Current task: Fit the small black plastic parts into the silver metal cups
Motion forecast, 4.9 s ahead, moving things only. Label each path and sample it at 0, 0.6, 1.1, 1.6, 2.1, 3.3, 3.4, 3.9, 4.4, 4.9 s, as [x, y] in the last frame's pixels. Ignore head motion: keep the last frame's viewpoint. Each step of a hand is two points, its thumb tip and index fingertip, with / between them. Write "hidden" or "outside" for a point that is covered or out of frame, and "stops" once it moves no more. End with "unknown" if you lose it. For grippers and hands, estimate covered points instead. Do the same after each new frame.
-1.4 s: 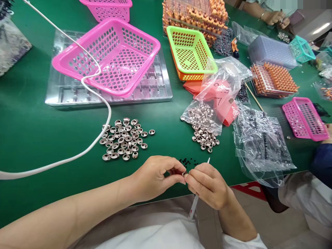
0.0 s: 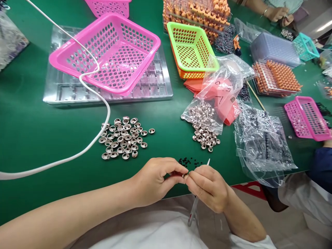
metal tweezers: [198, 193] [200, 187] [201, 186] [199, 188] [197, 190] [243, 177] [242, 178] [236, 179] [235, 180] [233, 168]
silver metal cup: [185, 176] [185, 171] [185, 170] [185, 173] [184, 173] [178, 159] [165, 151] hidden hidden hidden
left hand: [183, 176]/[189, 175] [182, 172]/[186, 172] [182, 171]/[186, 172] [181, 171]/[187, 173] [181, 172]/[187, 174] [177, 162]/[178, 160] [165, 154]/[164, 154] [183, 145]/[181, 139] [193, 139]/[192, 138] [186, 157]/[186, 155]
right hand: [194, 188]/[183, 182] [191, 180]/[185, 177] [194, 181]/[186, 176] [194, 186]/[184, 178] [192, 185]/[182, 179] [232, 165]/[229, 165] [231, 166]/[227, 166] [224, 169]/[223, 169] [224, 168]/[222, 169] [247, 170]/[223, 156]

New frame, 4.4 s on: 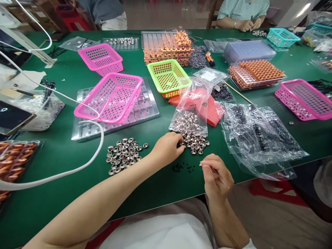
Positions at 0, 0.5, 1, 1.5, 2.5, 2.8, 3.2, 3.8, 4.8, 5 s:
metal tweezers: [216, 174] [213, 162] [214, 172] [213, 176] [210, 179] [208, 181] [207, 183] [201, 179] stops
left hand: [183, 146]/[182, 144] [174, 161]/[175, 160] [174, 161]/[175, 161] [175, 160]/[173, 158] [175, 160]/[174, 158] [175, 161]/[174, 158] [175, 161]/[175, 159] [176, 165]/[177, 161] [175, 163]/[179, 158] [176, 164]/[178, 161]
right hand: [206, 165]/[202, 165] [224, 162]/[204, 154] [204, 170]/[205, 166] [203, 173]/[202, 170] [200, 175]/[198, 172] [199, 176]/[197, 173] [198, 178]/[196, 173] [190, 173]/[190, 172] stops

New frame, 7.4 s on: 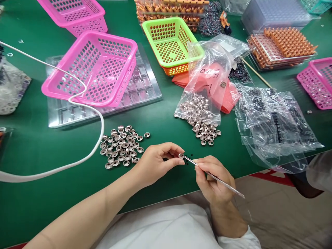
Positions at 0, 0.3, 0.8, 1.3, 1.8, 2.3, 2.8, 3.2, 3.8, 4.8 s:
metal tweezers: [214, 177] [213, 177] [210, 179] [210, 179] [210, 179] [208, 181] [208, 182] [209, 180] [207, 183] [228, 194]
silver metal cup: [182, 156] [181, 155] [181, 155] [181, 155] [181, 154] [181, 155] [182, 155] [182, 154] [182, 154] [186, 161]
right hand: [197, 169]/[198, 167] [196, 169]/[197, 167] [195, 170]/[195, 168] [194, 171]/[194, 168] [195, 170]/[194, 168] [194, 171]/[192, 168] [193, 171]/[191, 170] [194, 170]/[193, 168] [194, 171]/[192, 170] [212, 179]/[206, 170]

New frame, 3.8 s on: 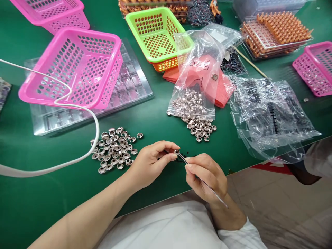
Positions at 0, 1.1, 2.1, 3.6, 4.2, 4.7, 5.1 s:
metal tweezers: [202, 181] [223, 191] [201, 187] stops
silver metal cup: [176, 152] [180, 160] [184, 170] [183, 168] stops
small black plastic part: [177, 152] [180, 160] hidden hidden hidden hidden hidden
left hand: [177, 155]/[180, 151] [182, 163]/[182, 158] [184, 174]/[187, 171] [183, 172]/[187, 169] stops
right hand: [189, 169]/[186, 169] [207, 176]/[199, 168] [196, 183]/[184, 179] [198, 186]/[183, 175] [201, 186]/[183, 174] [199, 186]/[184, 176] [198, 189]/[183, 177]

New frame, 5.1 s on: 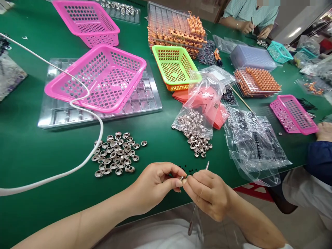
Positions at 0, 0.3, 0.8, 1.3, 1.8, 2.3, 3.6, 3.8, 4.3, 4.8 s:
metal tweezers: [199, 198] [198, 196] [198, 195] [197, 196] [199, 192] [232, 183] [205, 176] [205, 177] stops
silver metal cup: [184, 179] [183, 178] [183, 178] [183, 179] [182, 174] [181, 169] [176, 161] stops
small black plastic part: hidden hidden hidden hidden hidden [182, 169] [176, 160] stops
left hand: [183, 183]/[186, 182] [183, 180]/[185, 180] [180, 180]/[186, 180] [181, 181]/[186, 181] [183, 178]/[185, 175] [181, 173]/[183, 169] [174, 162]/[179, 159] [174, 163]/[179, 159] stops
right hand: [197, 201]/[182, 189] [195, 196]/[182, 187] [196, 197]/[182, 186] [194, 197]/[181, 188] [196, 188]/[184, 180] [236, 180]/[211, 166] [191, 174]/[191, 167] stops

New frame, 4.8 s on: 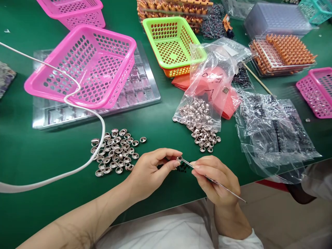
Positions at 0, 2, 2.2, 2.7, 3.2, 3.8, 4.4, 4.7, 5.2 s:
metal tweezers: [213, 181] hidden [217, 195] [208, 194] [207, 205] [206, 208] [203, 204] [200, 194] [241, 182]
silver metal cup: [179, 159] [183, 167] [184, 170] [186, 177] [187, 182] [188, 185] [186, 183] [185, 177] [184, 176]
small black plastic part: [179, 159] [183, 167] [185, 170] [186, 177] hidden hidden hidden hidden [184, 176]
left hand: [179, 162]/[183, 157] [184, 170]/[188, 166] [185, 174]/[189, 169] [184, 179]/[190, 178] [186, 184]/[192, 184] [185, 186]/[193, 187] [183, 183]/[192, 184] [184, 179]/[191, 179] [187, 179]/[188, 174]

